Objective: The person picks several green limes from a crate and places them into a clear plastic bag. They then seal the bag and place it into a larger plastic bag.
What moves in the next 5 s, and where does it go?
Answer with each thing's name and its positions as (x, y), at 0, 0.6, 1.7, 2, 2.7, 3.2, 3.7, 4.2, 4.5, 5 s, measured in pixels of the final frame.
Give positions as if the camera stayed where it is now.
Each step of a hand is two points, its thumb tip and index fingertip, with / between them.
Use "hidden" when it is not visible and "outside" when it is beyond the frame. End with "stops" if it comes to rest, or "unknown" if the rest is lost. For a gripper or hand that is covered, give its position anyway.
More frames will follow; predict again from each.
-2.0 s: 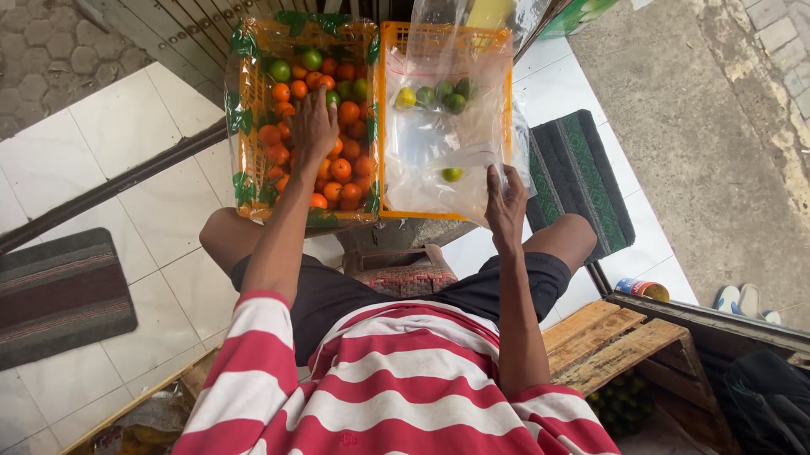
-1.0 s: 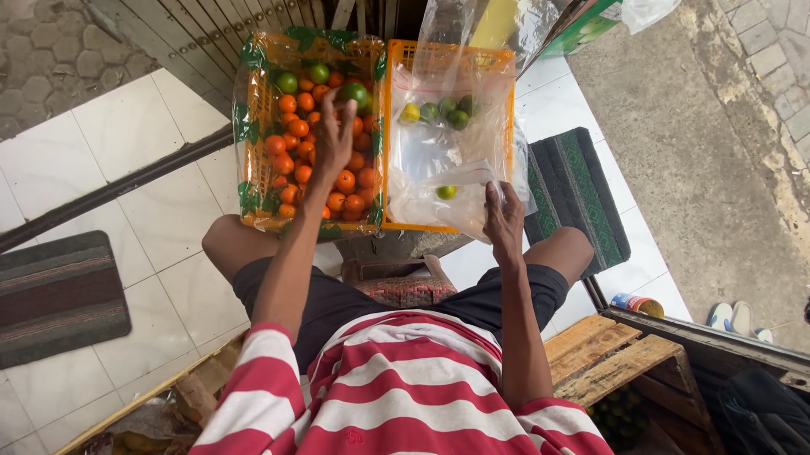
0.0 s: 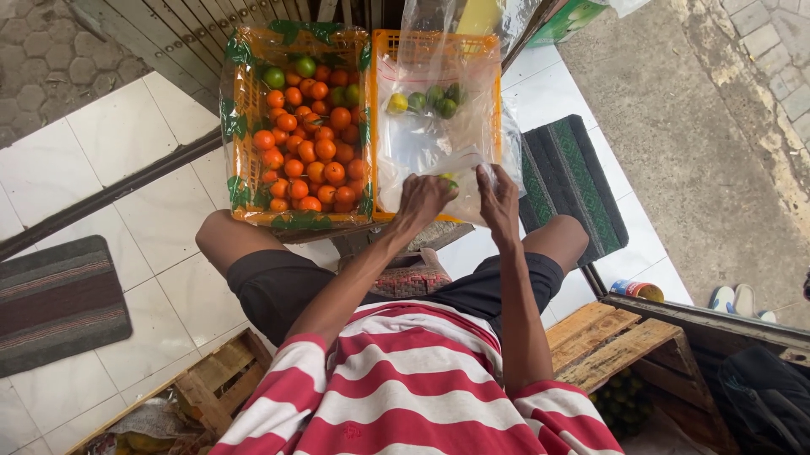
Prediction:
clear zip plastic bag: (453, 192) (455, 179) (445, 174) (445, 173) (463, 171) (466, 176) (456, 166) (450, 165) (452, 169) (446, 170)
green lime: (449, 187) (432, 181) stops
green lime: (353, 95) (353, 95) (362, 91) (359, 94) (451, 184) (453, 182) stops
green lime: (337, 96) (337, 96) (337, 96) (337, 96) (337, 96) (337, 96) (337, 96) (352, 94) (352, 95) (412, 109)
left hand: (454, 197)/(447, 195) (405, 166)/(399, 167) (364, 99)/(360, 75) (362, 102)/(357, 83) (450, 190)/(454, 166) (449, 181)/(459, 168) (434, 148)/(434, 144) (362, 90)/(348, 77) (360, 87)/(348, 78) (418, 107)/(408, 85)
right hand: (480, 163)/(474, 170) (493, 154)/(514, 133) (489, 162)/(495, 140) (487, 163)/(496, 142) (504, 163)/(506, 142) (500, 160)/(503, 141) stops

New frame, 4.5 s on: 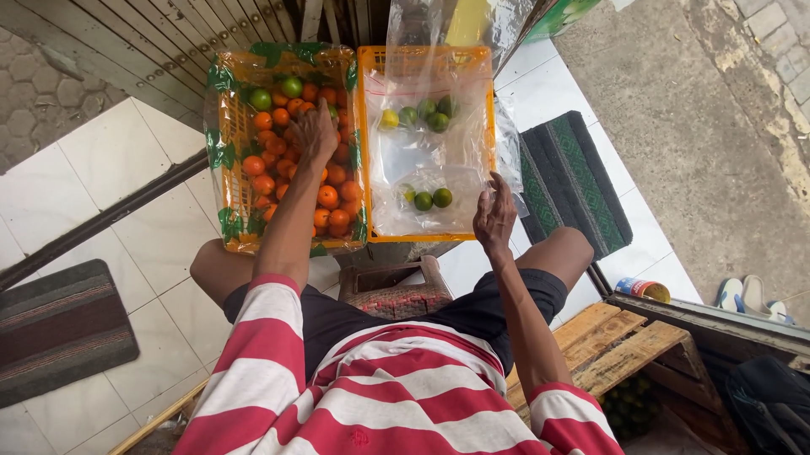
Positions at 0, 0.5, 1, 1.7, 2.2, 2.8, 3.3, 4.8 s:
clear zip plastic bag: (438, 202) (431, 205) (433, 202) (435, 193) (429, 190) (433, 179) (429, 188) (438, 198)
green lime: (333, 114) (393, 138) (456, 194) stops
green lime: (291, 87) (291, 87) (291, 87) (291, 87) (290, 81) (292, 82) (377, 138) (447, 173)
left hand: (338, 113)/(324, 104) (394, 152)/(383, 125) (457, 210)/(459, 186) (448, 203)/(449, 184) (297, 92)/(292, 82) (303, 79)/(284, 78) (387, 150)/(372, 124) (347, 111)/(341, 119)

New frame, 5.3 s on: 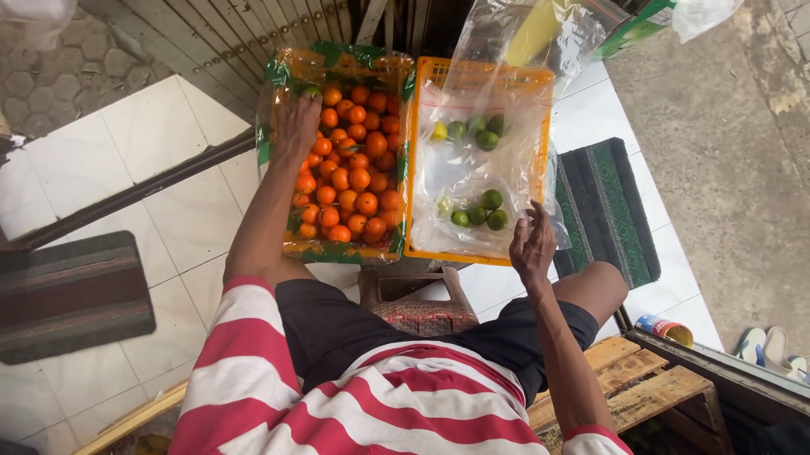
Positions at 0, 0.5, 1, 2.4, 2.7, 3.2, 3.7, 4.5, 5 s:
clear zip plastic bag: (471, 217) (478, 197) (478, 219) (497, 244) (492, 248) (493, 252) stops
green lime: (491, 200) (491, 200) (491, 200) (491, 200) (491, 200) (491, 200) (491, 200) (481, 214) (479, 215)
green lime: (310, 94) (307, 87) (321, 99) (471, 220) (471, 220) (471, 220) (471, 220) (465, 226) (462, 225)
left hand: (314, 117)/(317, 99) (299, 108)/(295, 86) (310, 121)/(306, 91) (475, 218)/(479, 197) (467, 225)/(452, 212) (447, 229)/(451, 210) (453, 228)/(443, 213) (449, 242)/(441, 227) (427, 237)/(429, 228)
right hand: (524, 219)/(531, 201) (529, 198)/(536, 180) (529, 223)/(537, 205) (532, 245)/(544, 229) (529, 253)/(543, 236) (534, 258)/(550, 234) (527, 251)/(544, 238) (538, 256)/(549, 252) (553, 253)/(557, 253)

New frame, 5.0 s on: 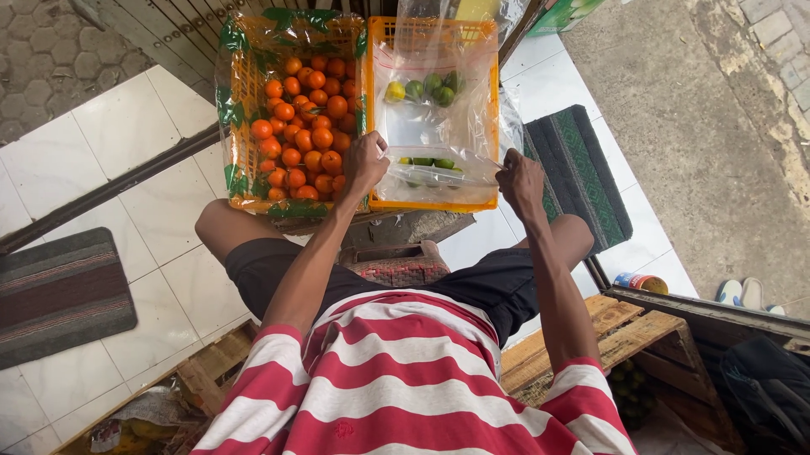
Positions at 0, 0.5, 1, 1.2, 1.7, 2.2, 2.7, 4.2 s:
left hand: (382, 160)/(384, 152) (381, 159)/(383, 155) (398, 167)/(389, 160) (408, 166)/(394, 162) (398, 160)/(387, 160) (382, 158)/(383, 157) (391, 142)/(382, 153) (386, 155)/(383, 150)
right hand: (505, 174)/(507, 172) (503, 177)/(507, 180) (482, 169)/(497, 171) (485, 160)/(495, 163) (496, 165)/(499, 160) (504, 171)/(505, 173) (484, 172)/(495, 170) (512, 166)/(517, 167)

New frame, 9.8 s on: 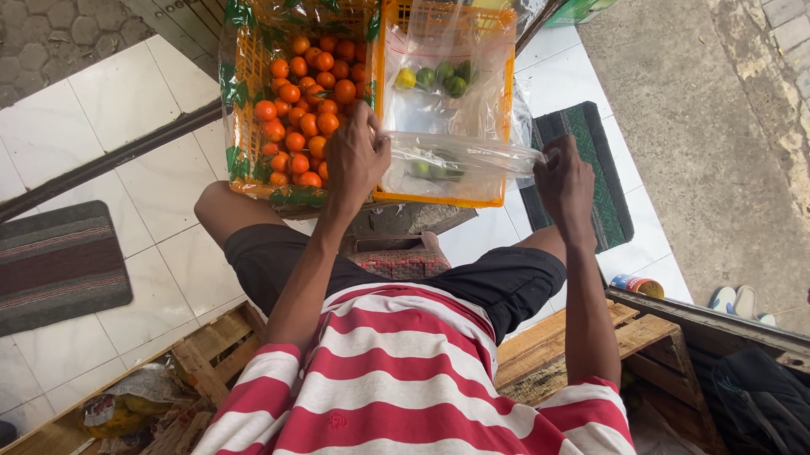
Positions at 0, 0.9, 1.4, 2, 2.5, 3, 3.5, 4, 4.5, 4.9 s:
left hand: (379, 137)/(375, 129) (387, 131)/(387, 134) (383, 133)/(380, 138) (389, 138)/(384, 138) (385, 144)/(379, 137) (379, 135)/(382, 129) (400, 128)/(392, 122) (387, 135)/(390, 125) (383, 134)/(387, 120) (396, 140)/(405, 137)
right hand: (540, 165)/(546, 150) (543, 157)/(543, 147) (537, 164)/(530, 174) (532, 189)/(535, 181) (533, 161)/(547, 160) (537, 157)/(551, 160) (544, 145)/(553, 161) (568, 157)/(567, 165) (558, 160)/(570, 167) (565, 166)/(574, 155)

